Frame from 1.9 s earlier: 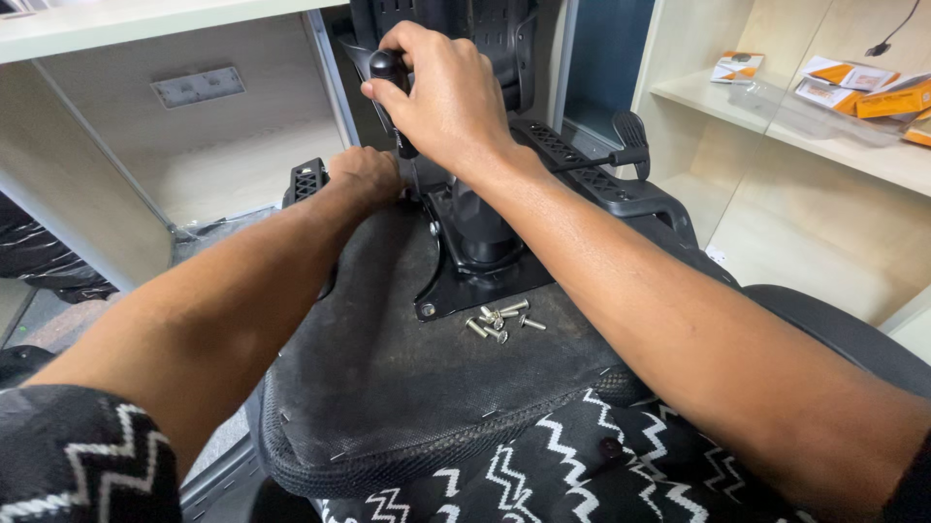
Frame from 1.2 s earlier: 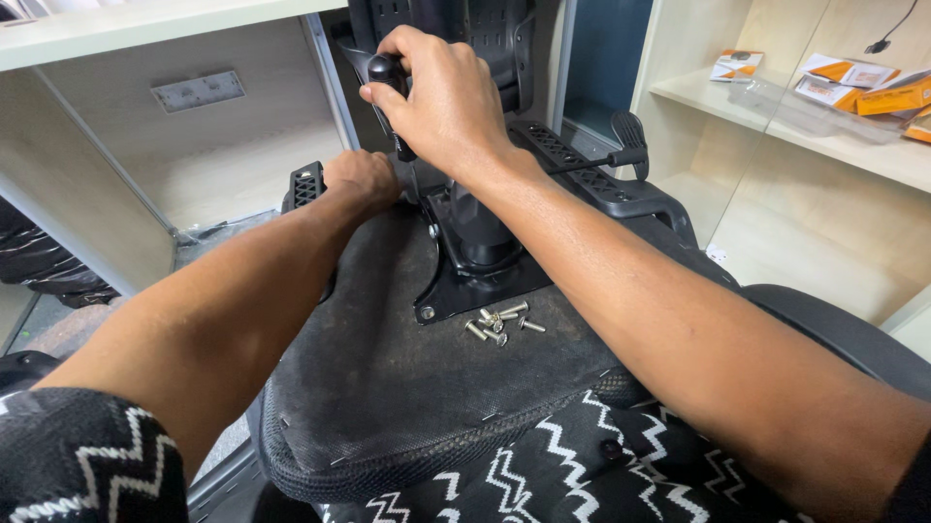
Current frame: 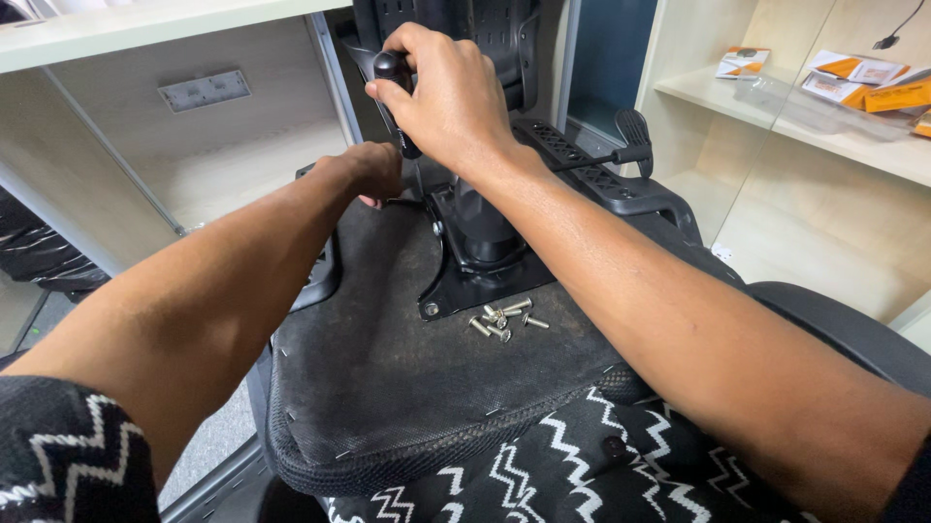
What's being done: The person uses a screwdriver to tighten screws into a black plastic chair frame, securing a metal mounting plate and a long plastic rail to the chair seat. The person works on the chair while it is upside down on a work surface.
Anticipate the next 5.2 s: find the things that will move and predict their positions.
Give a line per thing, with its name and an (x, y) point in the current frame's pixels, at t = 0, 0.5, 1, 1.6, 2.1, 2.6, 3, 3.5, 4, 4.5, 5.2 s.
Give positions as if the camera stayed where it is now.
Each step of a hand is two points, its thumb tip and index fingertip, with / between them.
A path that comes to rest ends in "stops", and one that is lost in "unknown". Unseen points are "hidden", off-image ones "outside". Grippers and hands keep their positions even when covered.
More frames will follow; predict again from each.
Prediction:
silver screw: hidden hidden hidden hidden hidden hidden hidden hidden hidden (331, 159) (479, 307)
left hand: (390, 188)/(384, 200) (409, 179)/(380, 171) (383, 197)/(385, 191) (407, 191)/(379, 198) (388, 164)/(376, 172) (386, 187)/(375, 197) (386, 175)/(381, 174) (406, 177)/(372, 206) (374, 193)/(378, 188) (372, 146)/(364, 166) (456, 308)/(455, 301)

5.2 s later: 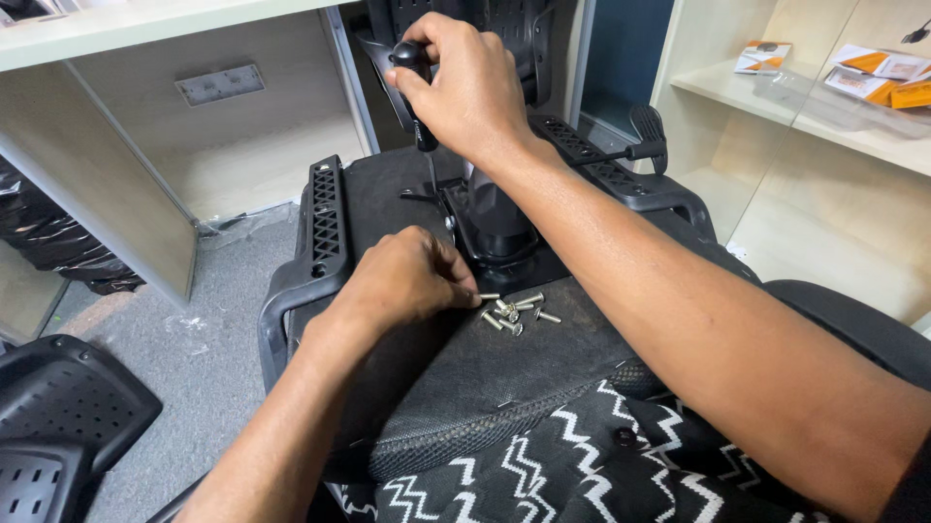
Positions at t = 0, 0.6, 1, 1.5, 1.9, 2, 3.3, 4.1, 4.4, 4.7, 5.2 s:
black-handled screwdriver: (422, 125) (408, 125) (519, 72) (648, 76) (632, 125) (629, 132) (609, 193) (563, 225) stops
black metal mounting plate with gas cylinder and wheeled base: (499, 235) (499, 235) (499, 235) (499, 235) (499, 235) (499, 235) (497, 235) (492, 238) (489, 239) (472, 238) (462, 235)
silver screw: (489, 296) (479, 306) (468, 308) stops
left hand: (466, 296)/(466, 289) (461, 293)/(451, 281) (429, 227)/(437, 228) (448, 221)/(445, 208) (432, 188)/(428, 177) (440, 166)/(432, 164) (486, 136)/(489, 154) (466, 94)/(481, 135) (459, 97)/(473, 136) (437, 94)/(446, 136) (424, 90)/(444, 132)
right hand: (394, 70)/(406, 50) (378, 78)/(386, 41) outside (740, 12)/(754, 10) (706, 81)/(721, 84) (700, 90)/(714, 94) (610, 201)/(638, 173) (566, 173)/(577, 186) (531, 182)/(540, 190) (515, 212)/(517, 184) (443, 264)/(454, 195)

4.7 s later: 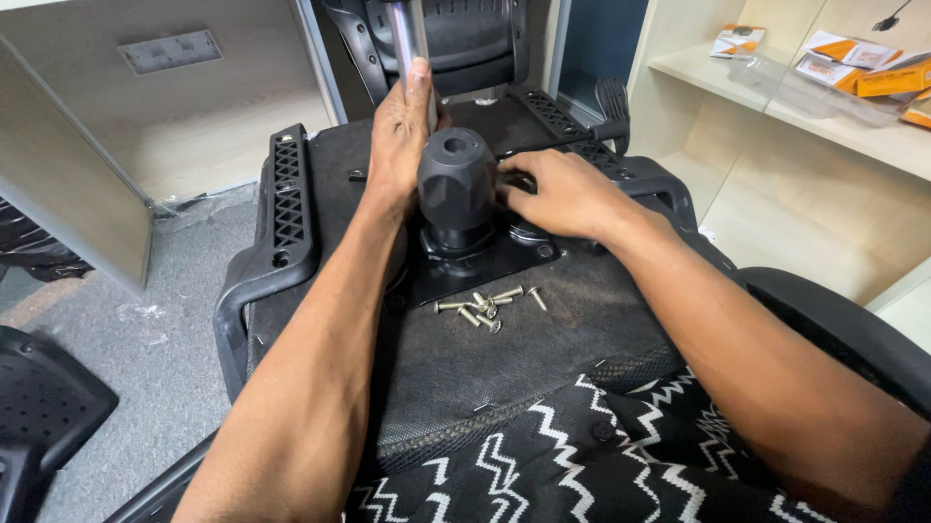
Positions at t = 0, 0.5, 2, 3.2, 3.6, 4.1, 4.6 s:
left hand: (418, 65)/(429, 113) (404, 61)/(426, 109) outside (355, 58)/(413, 87) (349, 90)/(400, 114) (378, 172)/(371, 184) (427, 187)/(398, 201)
right hand: (503, 196)/(504, 166) (427, 253)/(437, 178) (408, 252)/(447, 166) (433, 244)/(441, 171) (428, 79)/(422, 84) (368, 73)/(391, 119) (371, 73)/(420, 114)

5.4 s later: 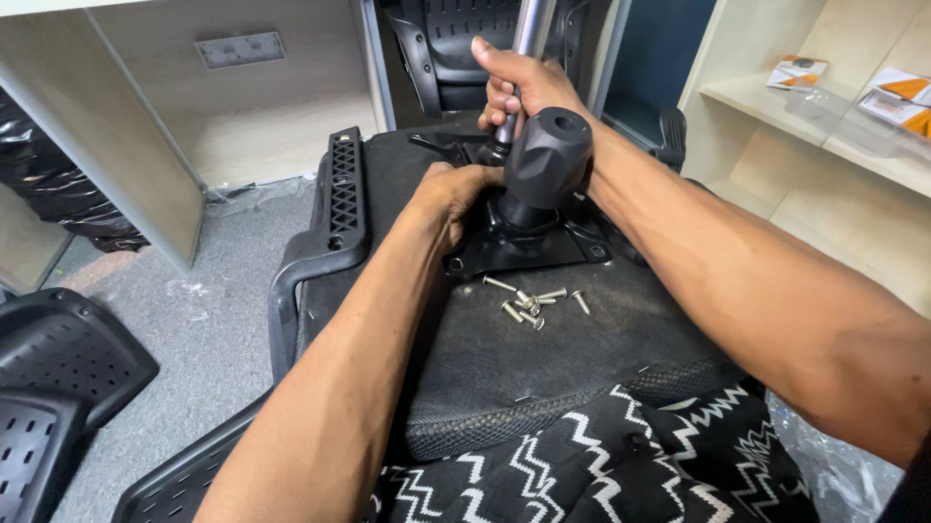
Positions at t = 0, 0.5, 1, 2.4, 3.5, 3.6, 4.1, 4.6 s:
black metal mounting plate with gas cylinder and wheeled base: (524, 206) (539, 176) (557, 163) (596, 99) (714, 45) (727, 48) (795, 85) (838, 68)
left hand: (513, 177)/(503, 188) (528, 143)/(520, 148) (545, 123)/(536, 130) (619, 58)/(605, 47) (761, 30)/(748, 25) (780, 30)/(766, 27) (909, 17)/(886, 16) (924, 91)/outside
right hand: (478, 42)/(517, 88) (497, 7)/(535, 49) outside/(566, 28) outside outside outside/(845, 14) (910, 6)/(850, 8) (907, 64)/(863, 60)

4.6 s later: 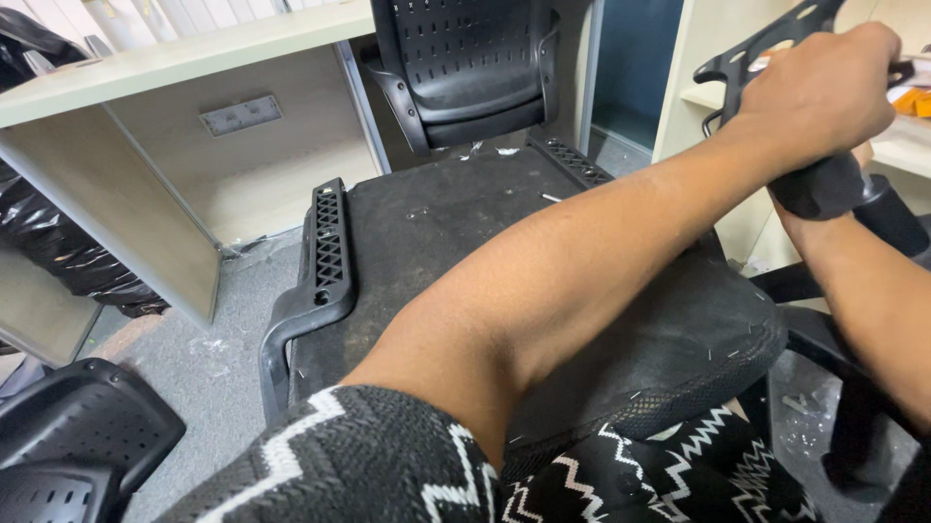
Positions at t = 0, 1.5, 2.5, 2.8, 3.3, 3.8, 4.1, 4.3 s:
black metal mounting plate with gas cylinder and wheeled base: (786, 80) (804, 144) (817, 196) (813, 200) (801, 217) (811, 210) (793, 217) (784, 220)
left hand: (869, 95)/(885, 60) (810, 165)/(770, 185) (813, 194)/(766, 199) (797, 199)/(757, 212) (767, 215)/(750, 237) (786, 196)/(727, 162) (784, 203)/(734, 160) (763, 219)/(732, 169)
right hand: (852, 69)/(807, 70) (795, 178)/(778, 177) (795, 204)/(774, 216) (804, 204)/(784, 212) (806, 205)/(761, 227) (874, 182)/(793, 199) (822, 192)/(793, 216) (777, 199)/(781, 222)

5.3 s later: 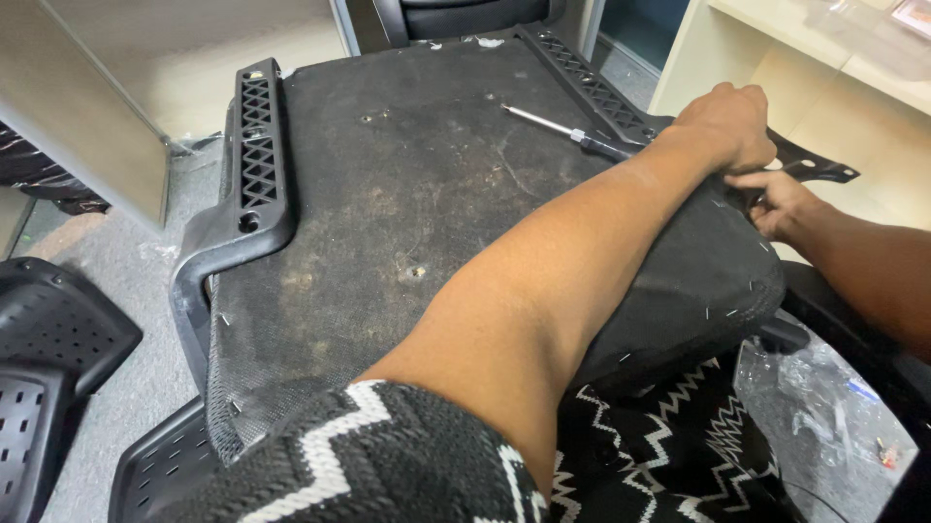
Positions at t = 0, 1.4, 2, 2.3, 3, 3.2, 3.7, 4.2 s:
black-handled screwdriver: (594, 142) (594, 142) (598, 130) (597, 120) (593, 113) stops
black metal mounting plate with gas cylinder and wheeled base: (786, 157) (807, 161) stops
black chair seat with armrests: (465, 237) (465, 237) (460, 230) (460, 225) (459, 215) (457, 214) (463, 216) (466, 216)
left hand: (755, 149)/(748, 114) (552, 26)/(541, 45) (341, 126)/(247, 78) (304, 135)/(231, 118) (286, 153)/(244, 159) (282, 161)/(235, 164) (309, 134)/(276, 96) (324, 135)/(311, 109)
right hand: (730, 177)/(726, 187) (585, 119)/(601, 102) (569, 136)/(606, 112) (568, 123)/(631, 84) (565, 112)/(601, 104) (558, 110)/(596, 104) (551, 114)/(577, 70) (557, 118)/(575, 75)

